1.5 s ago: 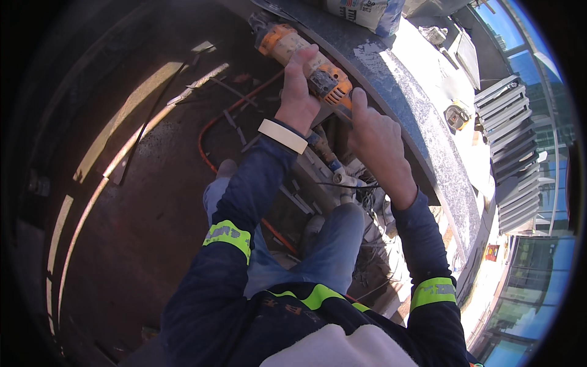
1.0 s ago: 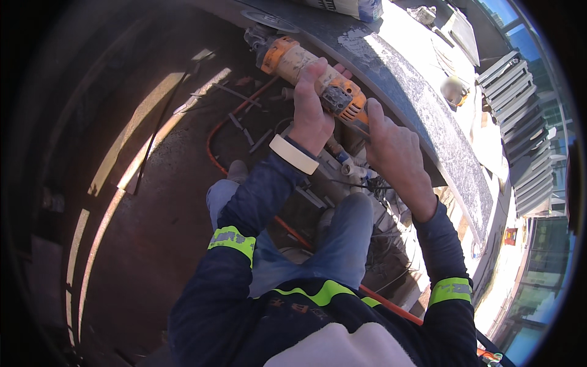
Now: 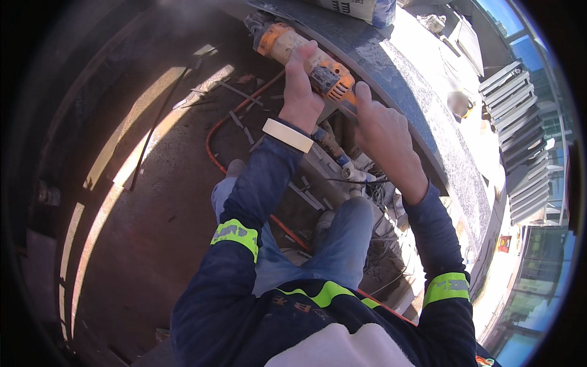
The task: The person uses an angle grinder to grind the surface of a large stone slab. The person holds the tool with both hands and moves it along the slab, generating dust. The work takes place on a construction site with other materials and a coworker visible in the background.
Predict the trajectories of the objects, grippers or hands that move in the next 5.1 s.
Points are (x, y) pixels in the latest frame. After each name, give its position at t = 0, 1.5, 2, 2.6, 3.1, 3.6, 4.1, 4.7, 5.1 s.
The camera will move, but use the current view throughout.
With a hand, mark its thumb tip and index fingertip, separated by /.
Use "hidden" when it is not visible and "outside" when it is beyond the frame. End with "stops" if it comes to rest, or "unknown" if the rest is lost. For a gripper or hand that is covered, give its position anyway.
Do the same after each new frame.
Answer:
orange angle grinder: (309, 64) (313, 68) (332, 87) (315, 68) (324, 76) (331, 82) (317, 70) (330, 83) (340, 91)
left hand: (310, 43)/(316, 45) (316, 50)/(323, 52) (338, 68)/(345, 69) (317, 47)/(321, 50) (325, 62)/(336, 62) (334, 67)/(346, 64) (320, 53)/(328, 54) (333, 67)/(340, 63) (343, 76)/(349, 73)
right hand: (365, 121)/(363, 92) (369, 130)/(369, 98) (385, 146)/(387, 116) (371, 127)/(368, 97) (378, 140)/(378, 109) (384, 144)/(384, 112) (375, 131)/(372, 100) (381, 144)/(382, 114) (388, 154)/(391, 121)

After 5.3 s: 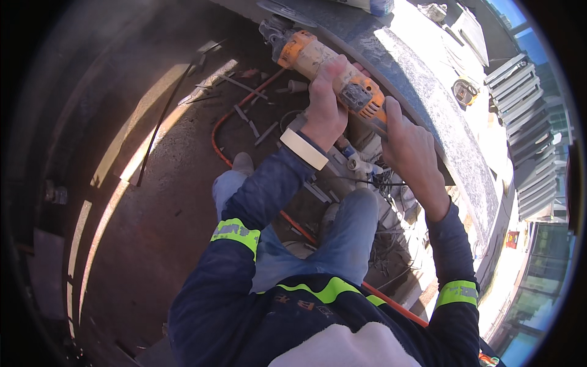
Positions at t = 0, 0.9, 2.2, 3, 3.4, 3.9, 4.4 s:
orange angle grinder: (337, 75) (326, 68) (302, 54) (315, 63) (310, 58) (337, 76) (328, 68)
left hand: (339, 60)/(345, 58) (328, 49)/(338, 48) (285, 35)/(298, 35) (300, 40)/(304, 40) (299, 39)/(311, 41) (339, 57)/(345, 57) (331, 48)/(338, 51)
right hand: (391, 138)/(390, 105) (384, 128)/(382, 99) (350, 114)/(356, 87) (356, 122)/(364, 96) (357, 113)/(362, 85) (391, 136)/(392, 105) (386, 127)/(385, 99)

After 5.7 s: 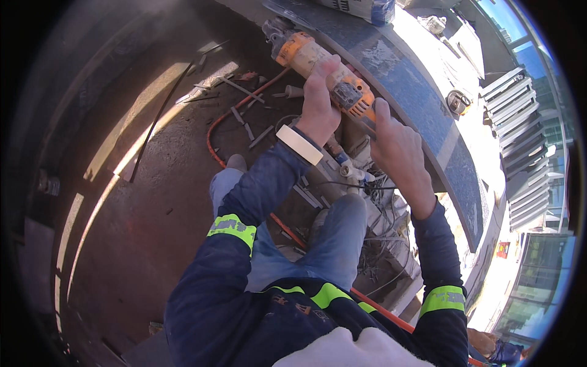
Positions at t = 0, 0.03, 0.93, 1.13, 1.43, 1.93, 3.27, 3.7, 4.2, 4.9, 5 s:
orange angle grinder: (328, 75) (328, 74) (336, 87) (331, 81) (321, 71) (325, 81) (338, 92) (328, 75) (331, 80) (323, 71) (321, 68)
left hand: (333, 57)/(338, 57) (332, 57)/(338, 57) (344, 70)/(349, 70) (340, 63)/(343, 64) (325, 54)/(329, 54) (325, 64)/(330, 65) (344, 74)/(350, 73) (332, 58)/(339, 58) (337, 62)/(344, 62) (330, 55)/(336, 55) (327, 51)/(333, 53)
right hand: (380, 135)/(380, 107) (380, 135)/(380, 107) (387, 148)/(390, 118) (386, 142)/(385, 112) (373, 128)/(373, 103) (373, 145)/(382, 119) (389, 153)/(390, 125) (379, 136)/(381, 108) (383, 142)/(384, 114) (378, 132)/(377, 105) (376, 128)/(375, 102)

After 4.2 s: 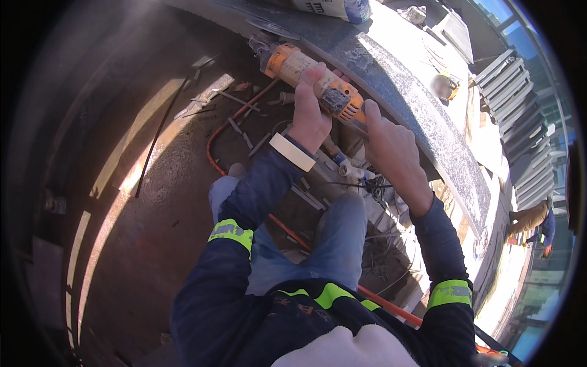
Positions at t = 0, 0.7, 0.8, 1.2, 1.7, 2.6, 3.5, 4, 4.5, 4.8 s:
orange angle grinder: (316, 82) (309, 74) (306, 72) (320, 86) (329, 92) (325, 89) (312, 78) (331, 93) (312, 76) (331, 93)
left hand: (319, 64)/(327, 63) (312, 58)/(319, 58) (309, 55)/(317, 57) (322, 70)/(332, 70) (332, 74)/(340, 77) (328, 72)/(335, 71) (314, 59)/(321, 61) (335, 77)/(341, 76) (313, 57)/(319, 60) (334, 75)/(340, 73)
right hand: (373, 136)/(371, 108) (367, 127)/(363, 101) (365, 123)/(361, 98) (379, 138)/(375, 112) (385, 145)/(382, 113) (382, 142)/(379, 115) (365, 127)/(362, 102) (387, 147)/(383, 117) (370, 128)/(365, 102) (386, 148)/(383, 118)

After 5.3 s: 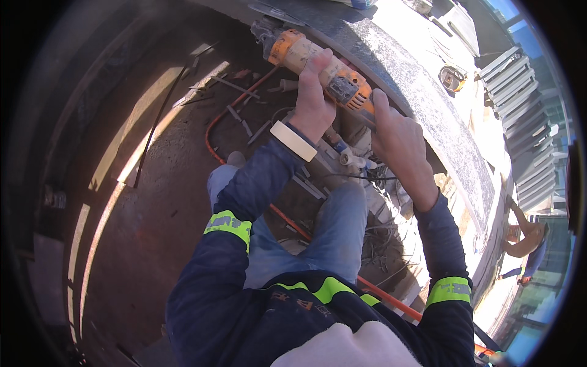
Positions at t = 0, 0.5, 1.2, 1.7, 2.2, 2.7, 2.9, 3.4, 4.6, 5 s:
orange angle grinder: (322, 71) (321, 72) (323, 71) (321, 71) (331, 77) (318, 66) (333, 80) (338, 83) (333, 78) (315, 64)
left hand: (324, 53)/(333, 52) (326, 53)/(334, 53) (327, 53)/(334, 55) (323, 52)/(333, 51) (334, 60)/(341, 60) (320, 48)/(327, 52) (337, 62)/(344, 62) (342, 64)/(348, 66) (337, 62)/(343, 62) (318, 46)/(325, 47)
right hand: (382, 127)/(378, 96) (381, 131)/(378, 101) (383, 128)/(379, 99) (380, 130)/(378, 99) (388, 134)/(385, 102) (378, 123)/(375, 97) (389, 139)/(388, 109) (393, 137)/(391, 107) (391, 133)/(388, 104) (376, 122)/(371, 92)

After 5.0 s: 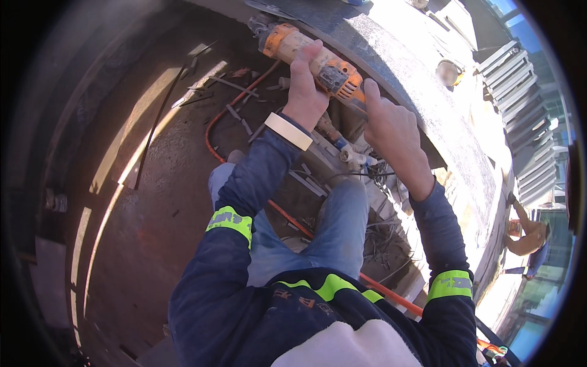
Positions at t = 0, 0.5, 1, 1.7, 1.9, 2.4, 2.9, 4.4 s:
orange angle grinder: (314, 61) (345, 87) (322, 69) (336, 79) (343, 86) (347, 89) (346, 86) (323, 69)
left hand: (317, 43)/(323, 44) (352, 70)/(354, 69) (324, 50)/(330, 50) (335, 61)/(346, 58) (343, 68)/(354, 65) (347, 72)/(358, 71) (345, 69)/(356, 70) (322, 48)/(329, 50)
right hand: (376, 117)/(370, 88) (394, 146)/(398, 111) (384, 124)/(380, 96) (387, 137)/(389, 105) (389, 139)/(392, 110) (398, 143)/(398, 112) (397, 139)/(398, 110) (385, 127)/(382, 98)

